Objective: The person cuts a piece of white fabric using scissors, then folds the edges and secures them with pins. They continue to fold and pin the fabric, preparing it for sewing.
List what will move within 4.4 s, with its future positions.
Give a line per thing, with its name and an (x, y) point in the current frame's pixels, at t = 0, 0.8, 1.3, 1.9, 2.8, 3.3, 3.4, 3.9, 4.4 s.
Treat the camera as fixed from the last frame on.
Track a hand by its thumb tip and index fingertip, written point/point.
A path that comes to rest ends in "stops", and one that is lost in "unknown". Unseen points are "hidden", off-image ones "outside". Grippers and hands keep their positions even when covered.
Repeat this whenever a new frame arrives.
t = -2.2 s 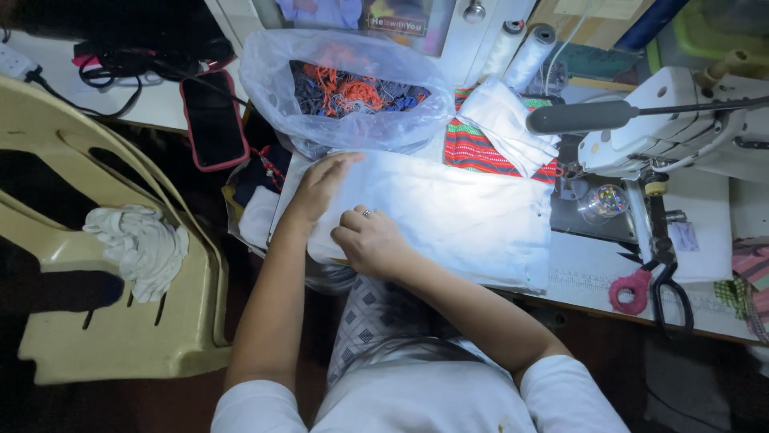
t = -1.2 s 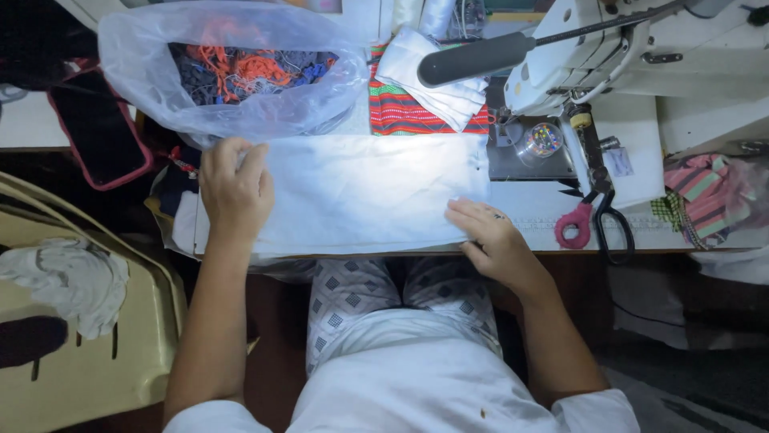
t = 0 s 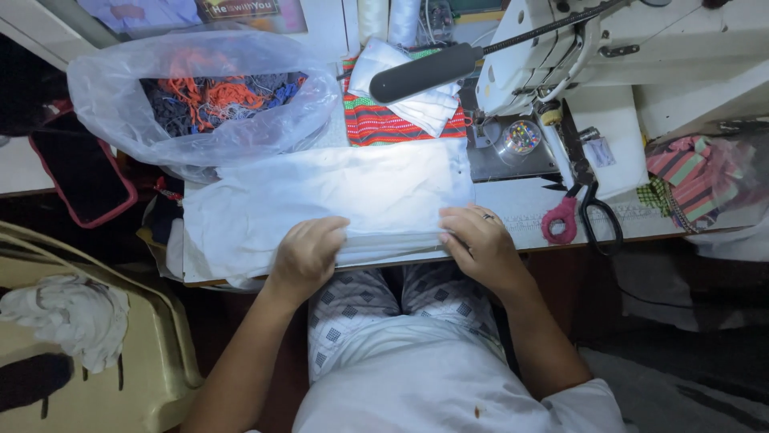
left hand: (341, 236)/(341, 240) (331, 229)/(342, 227) (332, 265)/(326, 254) (454, 247)/(455, 239) (454, 247)/(445, 250) (452, 241)/(449, 241) (451, 241)/(447, 241) (460, 235)/(450, 233) (454, 240)/(451, 245)
right hand: (440, 234)/(436, 224) (454, 209)/(449, 204) (459, 255)/(447, 235) (474, 254)/(473, 236) (467, 246)/(471, 255) (498, 274)/(494, 276) (495, 272)/(492, 274) (480, 274)/(478, 277) (490, 277)/(485, 278)

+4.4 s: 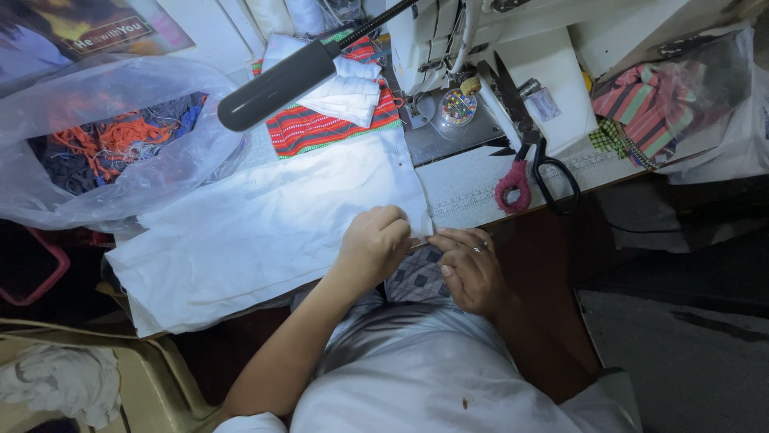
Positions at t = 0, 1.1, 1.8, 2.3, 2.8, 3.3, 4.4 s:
right hand: (444, 266)/(442, 267) (437, 265)/(439, 266) (433, 262)/(434, 264) (445, 258)/(444, 262) (421, 216)/(428, 226) (416, 207)/(426, 224) (422, 228)/(429, 235)

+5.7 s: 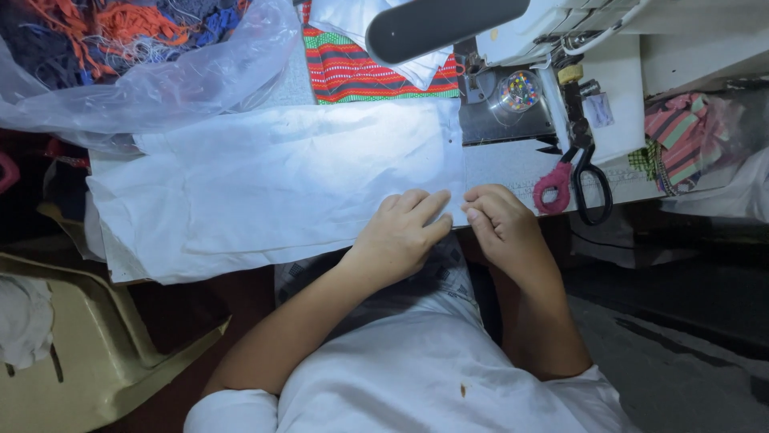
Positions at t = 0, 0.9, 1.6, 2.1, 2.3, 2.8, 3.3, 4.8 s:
large white fabric: (286, 186) (287, 187) (287, 189) (287, 188) (289, 188) (296, 186) (304, 185) (291, 189)
left hand: (430, 227)/(456, 216) (437, 234)/(449, 223) (443, 238)/(441, 226) (441, 238)/(443, 225) (441, 241)/(446, 223) (385, 249)/(379, 197) (266, 254)/(280, 243) (167, 251)/(181, 227)
right hand: (470, 207)/(469, 218) (475, 196)/(478, 201) (460, 205)/(461, 205) (460, 208)/(461, 205) (463, 207)/(467, 195) (401, 211)/(405, 160) (376, 247)/(362, 216) (269, 259)/(270, 254)

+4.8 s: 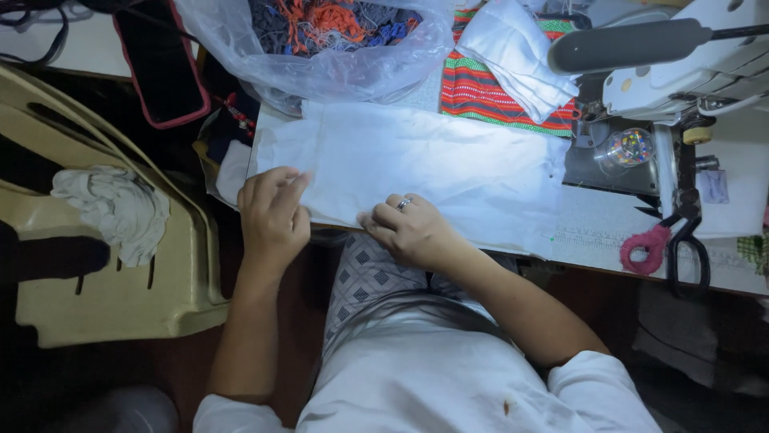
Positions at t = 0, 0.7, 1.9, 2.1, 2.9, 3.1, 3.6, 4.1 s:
left hand: (290, 196)/(309, 180) (324, 210)/(332, 215) (311, 185)/(324, 203) (314, 202)/(320, 213) (314, 207)/(325, 214) (311, 211)/(322, 215) (415, 220)/(422, 193) (466, 212)/(450, 170)
right hand: (369, 225)/(369, 223) (501, 246)/(500, 227) (505, 236)/(502, 235) (506, 238)/(501, 236) (496, 248)/(498, 232) (451, 223)/(457, 177) (413, 230)/(415, 181) (492, 112)/(495, 92)

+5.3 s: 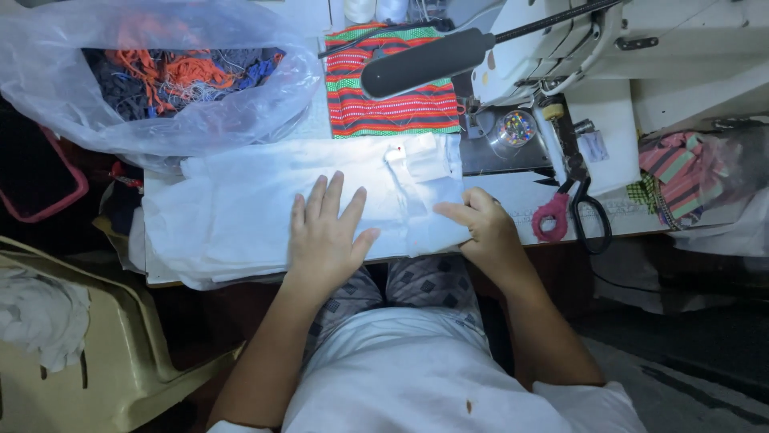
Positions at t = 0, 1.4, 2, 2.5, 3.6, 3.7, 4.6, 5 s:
large white fabric: (306, 207) (306, 208) (307, 206) (306, 207) (287, 209) stops
small folded white fabric piece: (427, 196) (442, 197) (441, 194) (435, 188) (404, 154) (405, 153) (401, 162) (409, 168)
left hand: (379, 230)/(362, 193) (441, 150)/(445, 139) (445, 151)/(440, 139) (443, 145)/(438, 135) (387, 114)/(376, 98) (380, 115)/(373, 99) (385, 152)/(387, 143) (389, 154)/(390, 147)
right hand: (450, 224)/(436, 210) (462, 250)/(445, 226) (436, 227)/(439, 190) (395, 234)/(414, 187) (378, 222)/(379, 170) (377, 221)/(377, 169) (416, 193)/(410, 157) (439, 222)/(431, 217)

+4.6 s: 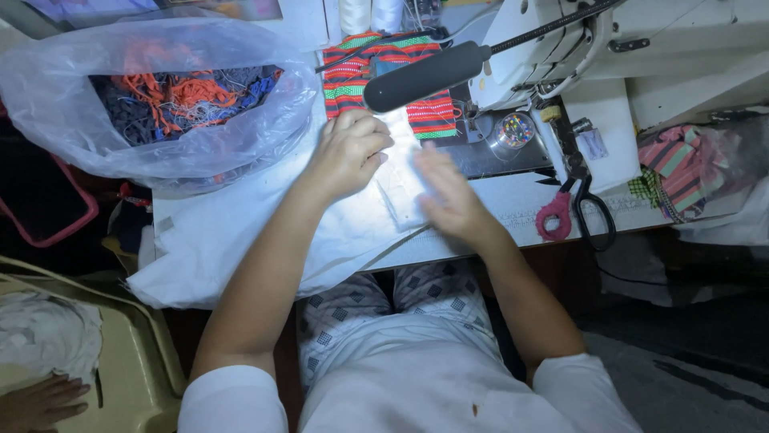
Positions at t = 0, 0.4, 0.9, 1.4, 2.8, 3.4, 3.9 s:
large white fabric: (288, 223) (290, 224) (297, 226) (298, 225) (321, 224) stops
small folded white fabric piece: (401, 168) (409, 173) (411, 171) stops
left hand: (385, 159)/(386, 150) (389, 161)/(389, 154) (392, 158)/(393, 146) (387, 158)/(392, 147) (381, 157)/(386, 144) (377, 154)/(388, 130) (387, 152)/(396, 134)
right hand: (417, 197)/(410, 162) (441, 225)/(434, 220) (430, 230)/(422, 218) (438, 226)/(431, 222) (443, 229)/(439, 227) (436, 227)/(433, 223) (445, 229)/(433, 223)

